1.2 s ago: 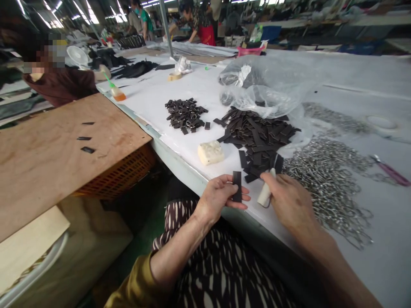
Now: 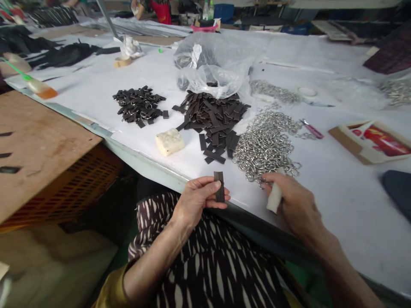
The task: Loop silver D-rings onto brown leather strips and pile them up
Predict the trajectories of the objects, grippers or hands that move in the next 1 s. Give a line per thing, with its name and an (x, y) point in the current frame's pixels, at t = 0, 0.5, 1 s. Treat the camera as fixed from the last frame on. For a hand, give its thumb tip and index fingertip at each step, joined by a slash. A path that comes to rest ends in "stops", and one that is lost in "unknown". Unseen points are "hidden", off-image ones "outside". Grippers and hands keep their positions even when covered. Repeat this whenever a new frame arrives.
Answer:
left hand: (222, 183)/(223, 185) (229, 188)/(232, 188) (227, 192)/(230, 190)

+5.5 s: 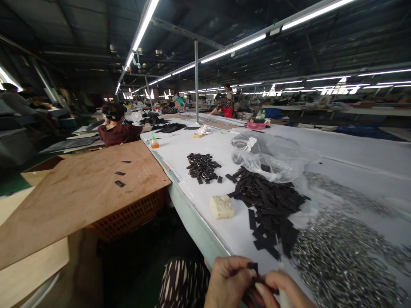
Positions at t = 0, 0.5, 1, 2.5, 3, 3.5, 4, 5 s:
awl with white wrapped handle: hidden hidden (280, 286) (274, 270) (267, 269) (260, 269) (282, 259) (247, 195)
dark brown leather strip: (253, 270) (257, 275) (249, 261) (243, 254) (239, 254) (233, 252) (224, 246) (215, 230)
silver D-ring: (257, 278) (259, 283) (247, 262) (245, 260) (240, 258) (235, 256) (227, 253) (217, 236)
left hand: (260, 269)/(260, 277) (258, 271)/(267, 278) (259, 272)/(261, 268) (251, 261)/(252, 261) (247, 263)/(250, 262) (240, 258)/(236, 258) (229, 249)/(232, 254) (218, 232)/(220, 237)

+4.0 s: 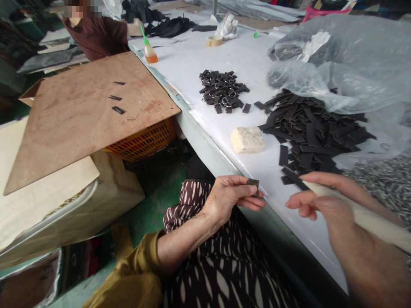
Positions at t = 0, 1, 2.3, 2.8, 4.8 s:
awl with white wrapped handle: (360, 214) (318, 125) (303, 126) (325, 169) (337, 182)
dark brown leather strip: (253, 183) (241, 166) (237, 162) (244, 169) (244, 174)
silver D-ring: (256, 190) (244, 173) (239, 169) (248, 176) (248, 182)
left hand: (261, 188)/(261, 191) (247, 169)/(248, 173) (244, 164)/(243, 170) (251, 173)/(251, 180) (251, 176)/(247, 183)
right hand: (310, 189)/(304, 184) (273, 123)/(279, 129) (267, 127)/(273, 134) (293, 158)/(300, 172) (314, 168)/(317, 175)

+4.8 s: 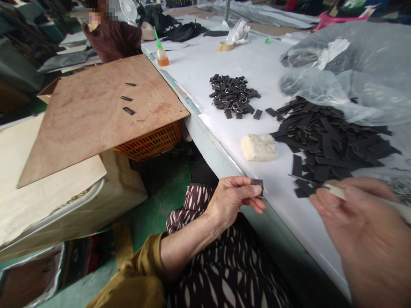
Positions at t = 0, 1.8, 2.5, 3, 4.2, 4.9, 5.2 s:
awl with white wrapped handle: (366, 204) (315, 212) (314, 226) (323, 212) (316, 211) (305, 220) (300, 217)
dark brown leather strip: (257, 185) (266, 193) (270, 203) (273, 205) (267, 196) stops
left hand: (266, 188)/(260, 194) (265, 190)/(268, 197) (267, 200)/(275, 207) (272, 202)/(274, 207) (270, 195)/(263, 195) (271, 195)/(270, 199) (271, 197)/(269, 201)
right hand: (337, 185)/(341, 192) (276, 196)/(285, 191) (280, 199)/(281, 198) (280, 196)/(290, 193) (274, 196)/(286, 191) (275, 195)/(281, 193) (275, 197)/(281, 195)

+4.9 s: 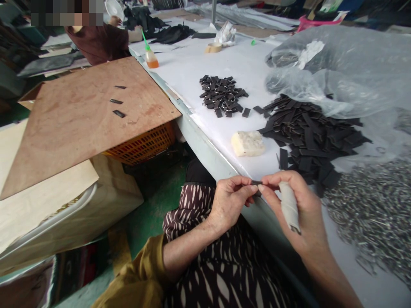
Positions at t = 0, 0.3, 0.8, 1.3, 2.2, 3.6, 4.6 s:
awl with white wrapped handle: (289, 205) (284, 204) (292, 211) (351, 215) (401, 242) (359, 262) outside
dark brown leather strip: (256, 185) (255, 185) (259, 187) (236, 107) hidden hidden hidden
dark brown leather strip: hidden hidden hidden hidden hidden (322, 232) (326, 249)
left hand: (259, 186)/(258, 190) (259, 188)/(258, 192) (263, 187)/(260, 190) (237, 103)/(233, 104) (287, 164)/(287, 161) (334, 234)/(327, 231) (340, 255)/(337, 261)
right hand: (262, 186)/(268, 184) (262, 187)/(268, 186) (268, 192)/(270, 188) (309, 195)/(310, 188) (363, 212)/(360, 214) (359, 242)/(349, 235) (364, 243)/(358, 244)

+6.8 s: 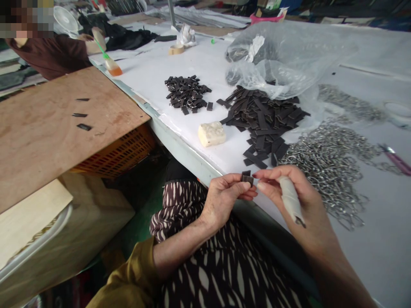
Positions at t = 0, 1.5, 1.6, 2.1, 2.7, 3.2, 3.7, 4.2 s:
awl with white wrapped handle: (290, 198) (269, 193) (268, 193) (271, 189) (273, 150) (259, 137) (237, 114) (225, 119)
dark brown leather strip: (247, 179) (237, 177) (236, 177) (228, 176) (209, 166) (205, 163) (201, 157) (201, 155)
silver D-ring: (249, 184) (239, 181) (238, 181) (232, 183) (212, 173) (208, 169) (204, 163) (204, 161)
left hand: (253, 183)/(256, 186) (246, 181)/(246, 185) (246, 181)/(244, 184) (234, 178)/(235, 182) (214, 167)/(217, 173) (208, 165)/(212, 170) (204, 157)/(207, 162) (204, 154)/(207, 160)
right hand: (261, 185)/(267, 180) (245, 180)/(251, 180) (244, 179)/(250, 179) (244, 175)/(251, 175) (247, 145)/(244, 150) (229, 132)/(232, 136) (214, 119)/(219, 128) (208, 125)/(214, 132)

